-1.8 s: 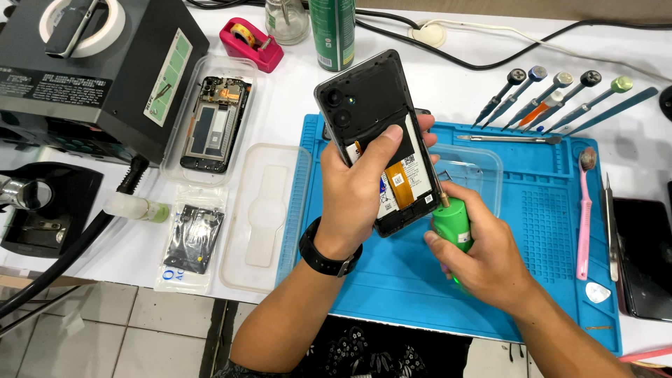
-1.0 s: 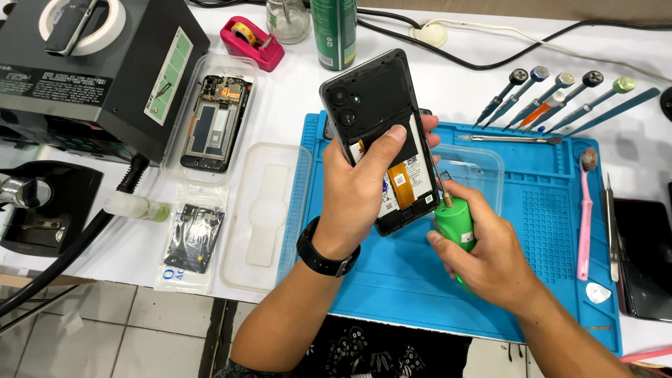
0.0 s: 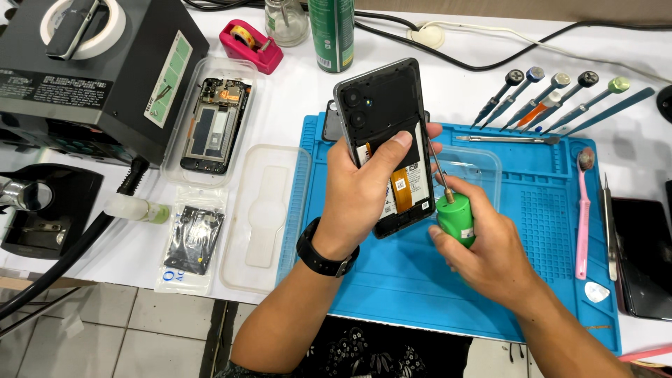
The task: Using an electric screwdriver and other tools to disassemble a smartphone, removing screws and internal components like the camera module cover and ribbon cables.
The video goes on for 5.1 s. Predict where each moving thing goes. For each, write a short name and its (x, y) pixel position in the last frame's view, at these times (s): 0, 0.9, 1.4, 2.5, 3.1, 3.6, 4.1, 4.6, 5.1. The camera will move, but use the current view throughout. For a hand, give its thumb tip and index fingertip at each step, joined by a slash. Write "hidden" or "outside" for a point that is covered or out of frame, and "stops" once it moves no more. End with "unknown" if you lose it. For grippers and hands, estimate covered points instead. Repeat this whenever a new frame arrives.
black smartphone with exposed battery: (386, 149) (403, 158) (392, 152) (394, 153) (410, 163) (378, 147) (368, 142) (393, 156) (395, 157)
green electric screwdriver: (458, 226) (463, 222) (460, 224) (461, 225) (470, 219) (465, 228) (457, 231) (465, 229) (466, 229)
left hand: (407, 133)/(425, 119) (421, 141)/(440, 128) (413, 137)/(427, 121) (414, 138)/(429, 122) (431, 147)/(448, 139) (395, 130)/(411, 112) (388, 127)/(403, 109) (414, 144)/(427, 120) (417, 145)/(430, 126)
right hand: (433, 231)/(442, 180) (440, 230)/(449, 174) (435, 230)/(446, 181) (435, 232)/(446, 180) (448, 226)/(464, 173) (435, 235)/(442, 178) (429, 241)/(432, 204) (437, 236)/(439, 203) (437, 236)/(441, 203)

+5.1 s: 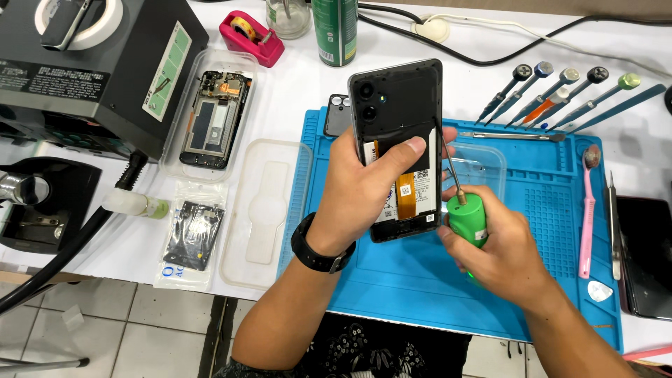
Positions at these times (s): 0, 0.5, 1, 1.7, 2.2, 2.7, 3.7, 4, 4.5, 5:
black smartphone with exposed battery: (400, 151) (400, 154) (392, 150) (426, 147) (447, 143) (449, 194) (425, 177) (437, 184) (464, 163) (450, 171)
green electric screwdriver: (469, 226) (477, 228) (485, 243) (533, 221) (540, 222) (538, 223) (475, 258) (467, 259) (466, 240) (453, 242)
left hand: (423, 139)/(436, 119) (411, 138)/(375, 78) (392, 123)/(367, 70) (374, 113)/(373, 80) (400, 129)/(407, 110) (439, 147)/(472, 168) (428, 134)/(443, 125) (420, 131)/(439, 137) (443, 151)/(442, 152) (414, 134)/(415, 140)
right hand: (440, 232)/(445, 199) (445, 229)/(449, 187) (457, 249)/(442, 207) (520, 212)/(500, 156) (524, 216)/(500, 158) (521, 214)/(496, 160) (449, 273)/(419, 218) (438, 276)/(415, 217) (434, 247)/(429, 193) (422, 251)/(416, 200)

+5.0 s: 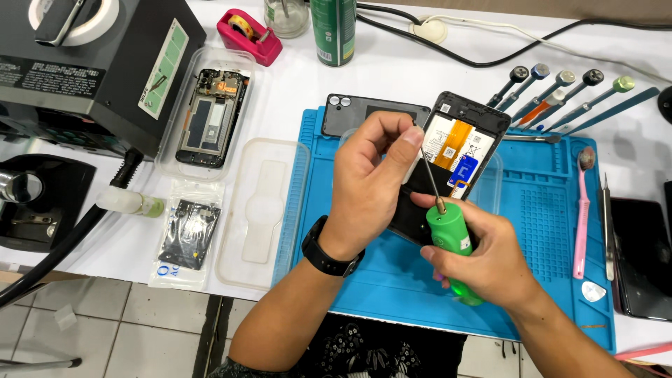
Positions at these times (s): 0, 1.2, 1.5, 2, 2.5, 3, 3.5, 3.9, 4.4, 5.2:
black smartphone with exposed battery: (449, 171) (455, 168) (454, 172) (447, 191) (432, 153) (366, 118) (378, 125) (372, 126) (347, 124) (348, 126)
green electric screwdriver: (452, 242) (468, 244) (469, 245) (485, 269) (494, 255) (449, 246) (441, 248) (441, 249) (434, 265) (425, 265)
left hand: (415, 133)/(416, 139) (271, 308)/(270, 328) (293, 308)/(279, 326) (371, 156)/(397, 128) (402, 90)/(478, 116) (320, 78)/(394, 73) (333, 85)/(409, 84) (325, 91)/(398, 78) (294, 102)/(362, 71) (288, 100)/(362, 70)
right hand: (421, 251)/(415, 199) (435, 247)/(427, 196) (435, 246)/(426, 195) (455, 282)/(429, 218) (459, 268)/(451, 193) (434, 262)/(425, 225) (429, 264)/(421, 239) (427, 265)/(423, 244) (413, 294)/(411, 238) (411, 289)/(404, 214)

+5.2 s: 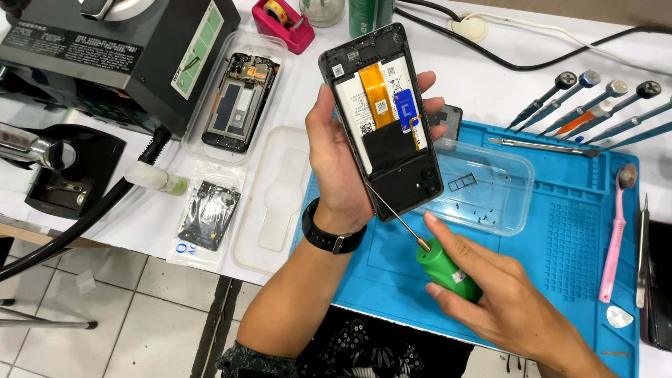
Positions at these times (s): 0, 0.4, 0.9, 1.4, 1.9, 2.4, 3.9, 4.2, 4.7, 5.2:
black smartphone with exposed battery: (384, 122) (390, 129) (395, 132) (411, 145) (416, 147) (425, 151) (455, 174) (465, 183) stops
green electric screwdriver: (448, 271) (448, 270) (449, 271) (449, 271) (447, 272) (448, 272) (468, 263) (475, 262) stops
left hand: (326, 90)/(405, 64) (330, 94)/(416, 71) (338, 96)/(421, 71) (348, 105)/(443, 84) (355, 108)/(447, 89) (369, 114)/(461, 100) (413, 124)/(476, 91) (431, 131)/(489, 103) (434, 133)/(495, 107) (435, 132)/(495, 108)
right hand: (431, 294)/(431, 217) (430, 290)/(427, 220) (431, 289)/(443, 242) (430, 290)/(441, 246) (431, 292)/(442, 249) (432, 287)/(444, 245) (447, 280)/(469, 237) (454, 278)/(478, 235) (456, 277)/(482, 236) (457, 273)/(484, 231)

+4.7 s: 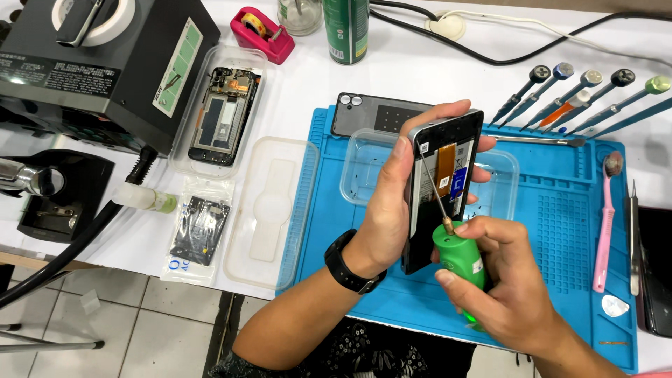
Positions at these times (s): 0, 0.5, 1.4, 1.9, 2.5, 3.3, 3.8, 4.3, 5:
black smartphone with exposed battery: (441, 189) (441, 191) (440, 197) (421, 206) (417, 208) (417, 206) (415, 205) (412, 204) (407, 202)
green electric screwdriver: (462, 261) (463, 259) (480, 250) (493, 238) (495, 236) (495, 236) (497, 234) (499, 233) (505, 227)
left hand: (401, 141)/(463, 109) (402, 140)/(464, 111) (411, 139)/(474, 118) (413, 134)/(475, 136) (412, 137)/(477, 141) (408, 132)/(474, 135) (406, 129)/(470, 133) (401, 130)/(467, 128) (389, 126)/(459, 120)
right hand: (442, 279)/(465, 237) (443, 276)/(466, 232) (458, 268)/(483, 224) (467, 258)/(492, 216) (469, 254)/(494, 214) (470, 252)/(496, 214) (472, 252)/(498, 213) (474, 250)/(499, 209) (480, 243)/(504, 203)

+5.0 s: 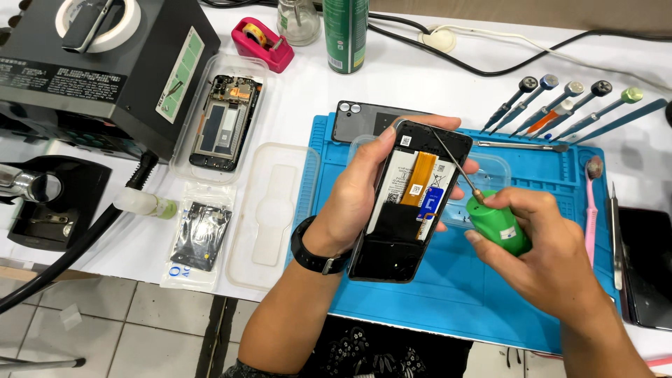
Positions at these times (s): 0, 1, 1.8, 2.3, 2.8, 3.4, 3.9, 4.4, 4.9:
green electric screwdriver: (498, 225) (509, 210) (516, 211) (521, 211) (528, 209) (544, 200) (529, 215) stops
left hand: (393, 128)/(457, 124) (397, 121)/(455, 117) (398, 123)/(455, 120) (397, 121)/(456, 122) (396, 124)/(454, 127) (396, 124)/(434, 102) (409, 131)/(466, 148) (416, 138)/(469, 155) (414, 140)/(466, 159)
right hand: (474, 241)/(497, 203) (488, 231)/(516, 178) (495, 235)/(523, 182) (499, 235)/(529, 182) (507, 233)/(538, 181) (519, 220)/(550, 168) (503, 233)/(521, 185) (506, 236)/(521, 186) (508, 229)/(525, 184)

